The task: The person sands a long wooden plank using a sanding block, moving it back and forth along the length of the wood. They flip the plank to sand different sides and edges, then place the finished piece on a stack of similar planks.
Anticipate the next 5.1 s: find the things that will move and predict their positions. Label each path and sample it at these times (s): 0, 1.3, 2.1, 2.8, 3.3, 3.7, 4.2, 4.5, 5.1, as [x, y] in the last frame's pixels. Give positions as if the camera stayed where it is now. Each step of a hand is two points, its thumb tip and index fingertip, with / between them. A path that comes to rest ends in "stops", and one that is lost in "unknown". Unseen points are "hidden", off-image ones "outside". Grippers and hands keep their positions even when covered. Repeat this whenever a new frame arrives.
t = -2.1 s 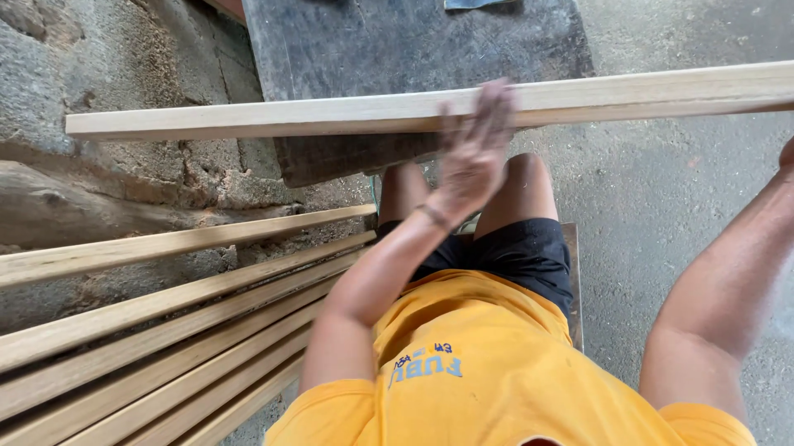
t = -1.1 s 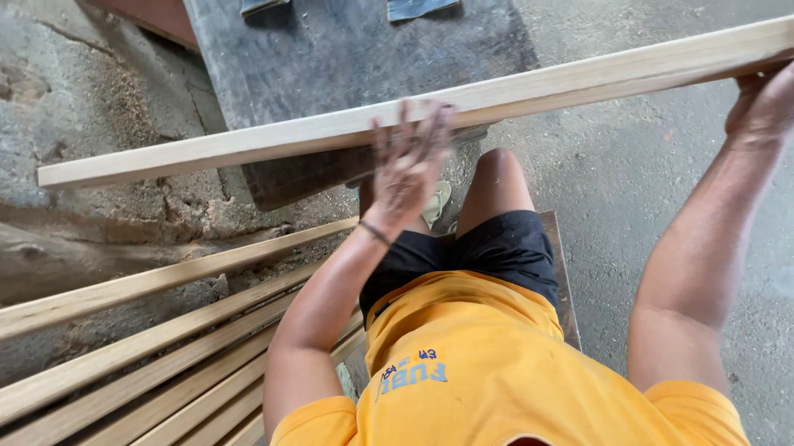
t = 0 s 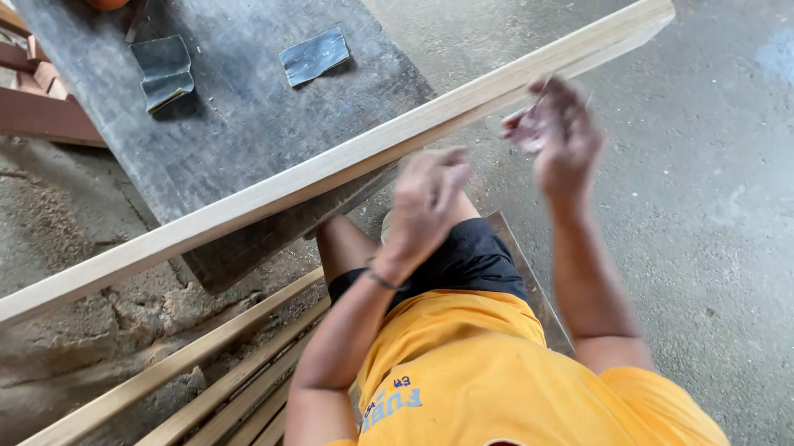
long pale wooden plank with slots: [341, 165] [326, 170] [309, 177] [316, 170] stops
small folded dusty sandpaper: [531, 128] [509, 92] [632, 19] [475, 99] [566, 60] [470, 103] [495, 90] [473, 92] [441, 109]
left hand: [464, 170]/[464, 153] [352, 183]/[304, 179] [353, 185]/[307, 178] [347, 186]/[309, 170] [350, 182]/[307, 174] [349, 184]/[308, 174] [348, 186]/[310, 173] [349, 185]/[308, 172] [351, 183]/[303, 173]
right hand: [550, 100]/[534, 91] [511, 122]/[507, 81] [621, 34]/[639, 1] [469, 118]/[470, 95] [573, 78]/[552, 58] [478, 126]/[471, 92] [495, 107]/[483, 82] [478, 111]/[454, 83] [429, 148]/[418, 103]

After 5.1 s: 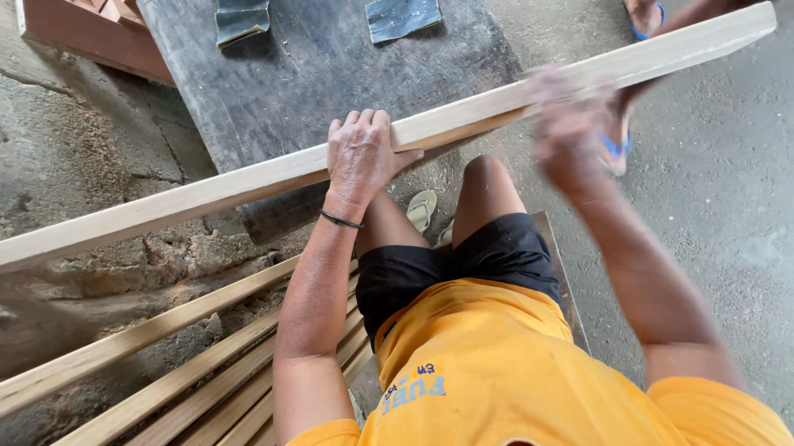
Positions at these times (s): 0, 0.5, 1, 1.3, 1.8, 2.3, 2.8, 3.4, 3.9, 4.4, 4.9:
long pale wooden plank with slots: [397, 135] [393, 137] [398, 132] [400, 137] [393, 139] [395, 141] [410, 134] [405, 137] [396, 138] [399, 143] [378, 147]
small folded dusty sandpaper: [546, 90] [609, 75] [617, 80] [622, 83] [629, 71] [595, 82] [646, 64] [577, 91] [613, 68] [652, 44] [479, 108]
left hand: [425, 154]/[379, 136] [423, 153]/[383, 138] [426, 154]/[385, 137] [460, 149]/[435, 123] [464, 145]/[440, 118] [463, 148]/[441, 118] [461, 146]/[444, 114] [461, 147]/[440, 115] [465, 145]/[440, 118] [392, 167]/[351, 149] [287, 205]/[234, 200]
right hand: [519, 131]/[524, 80] [636, 93]/[613, 60] [713, 60]/[719, 40] [620, 103]/[664, 67] [626, 99]/[655, 61] [578, 119]/[623, 79] [627, 96]/[638, 56] [569, 122]/[577, 81] unknown

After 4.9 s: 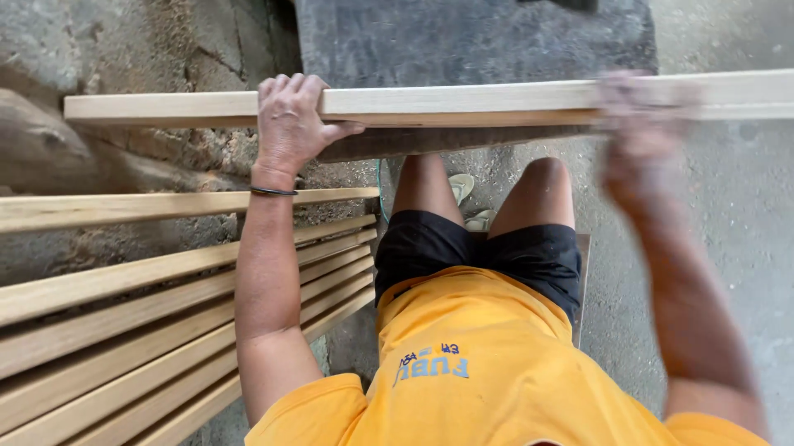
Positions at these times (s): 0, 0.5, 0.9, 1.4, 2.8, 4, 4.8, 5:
long pale wooden plank with slots: [484, 104] [429, 108] [425, 112] [453, 106] [393, 121] [376, 131] [465, 107] [468, 104]
small folded dusty sandpaper: [613, 99] [467, 118] hidden hidden [397, 124] [147, 163] [329, 124] [485, 97]
left hand: [370, 129]/[319, 104] [254, 111]/[198, 82] [186, 131]/[211, 116] [234, 123]/[241, 103] [290, 152]/[273, 137] [231, 186]/[211, 169] [284, 150]/[264, 131] [275, 148]/[261, 134]
right hand: [624, 129]/[599, 89] [482, 136]/[460, 101] [531, 144]/[498, 120] unknown

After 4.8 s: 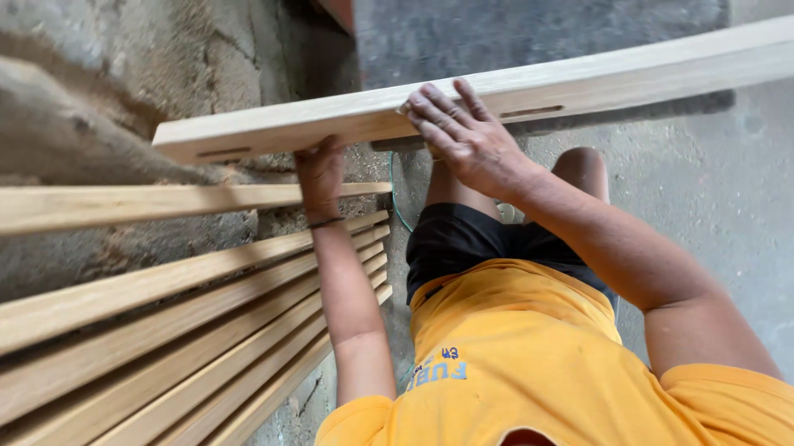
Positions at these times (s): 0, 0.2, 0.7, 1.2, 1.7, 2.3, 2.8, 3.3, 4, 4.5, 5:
long pale wooden plank with slots: [540, 93] [530, 92] [579, 83] [508, 83] [545, 70] [502, 78] [523, 73] [540, 71] [579, 71] [643, 61] [648, 57]
small folded dusty sandpaper: [416, 108] [584, 79] outside [770, 34] [590, 48] [238, 128] [295, 124] [333, 105] [722, 52] outside outside
left hand: [338, 140]/[314, 120] [326, 139]/[311, 123] [331, 130]/[322, 109] [326, 113]/[327, 113] [317, 119]/[319, 123] [170, 153]/[166, 126] [181, 139]/[168, 125] [194, 131]/[174, 123] [585, 102]/[564, 36] [747, 74]/[738, 4] [743, 76]/[747, 4]
right hand: [434, 135]/[408, 109] [589, 106]/[573, 74] outside unknown

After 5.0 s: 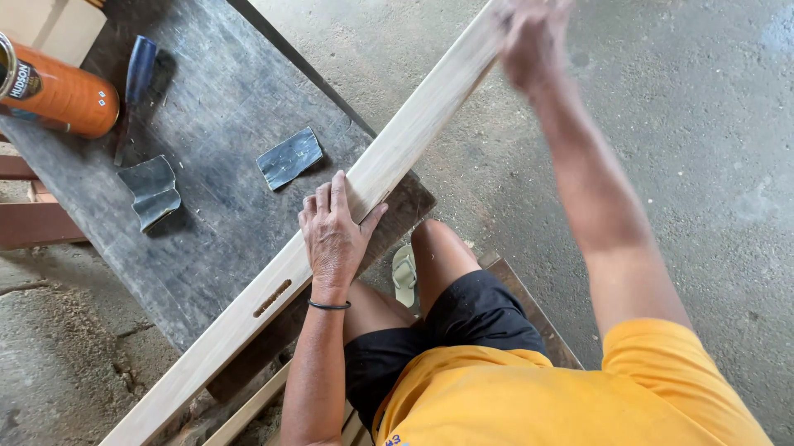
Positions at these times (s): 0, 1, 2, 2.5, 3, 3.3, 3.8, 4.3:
long pale wooden plank with slots: [298, 260] [356, 223] [336, 226] [331, 229] [330, 228] [327, 231] [318, 234] [292, 257]
small folded dusty sandpaper: [425, 123] [435, 121] [547, 57] [545, 59] [574, 50] [527, 86] [435, 149] [418, 162]
left hand: [386, 206]/[340, 175] [328, 257]/[294, 262] [329, 265]/[285, 235] [333, 265]/[291, 234] [332, 265]/[289, 233] [331, 265]/[289, 234] [322, 262]/[280, 232] [278, 300]/[234, 274]

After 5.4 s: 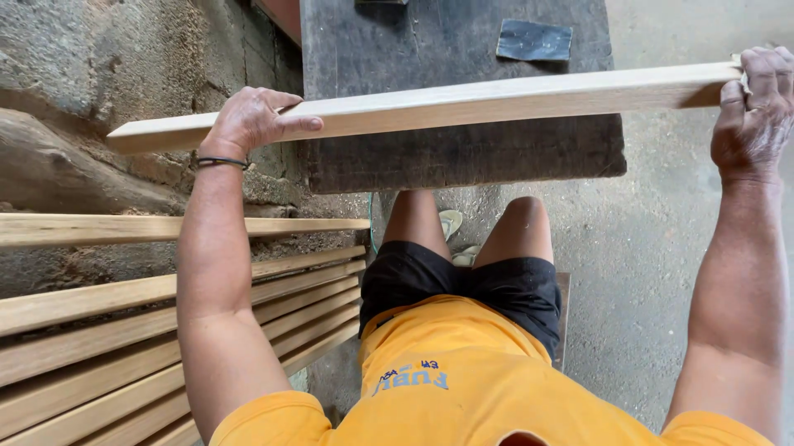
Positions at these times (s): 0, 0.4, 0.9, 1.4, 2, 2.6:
long pale wooden plank with slots: [478, 102] [476, 83] [463, 79] [472, 77] [502, 69] [513, 67]
small folded dusty sandpaper: [742, 74] [688, 40] [486, 63] [513, 60] [621, 56] [744, 39]
left hand: [320, 123]/[304, 105] [340, 112]/[290, 92] [340, 107]/[289, 90] [339, 107]/[287, 88] [498, 108]/[503, 58] [513, 84]/[514, 43]
right hand: [738, 83]/[742, 55] [666, 47]/[661, 38] [502, 91]/[473, 67] [521, 79]/[500, 58] [613, 83]/[609, 46] [747, 64]/[734, 30]

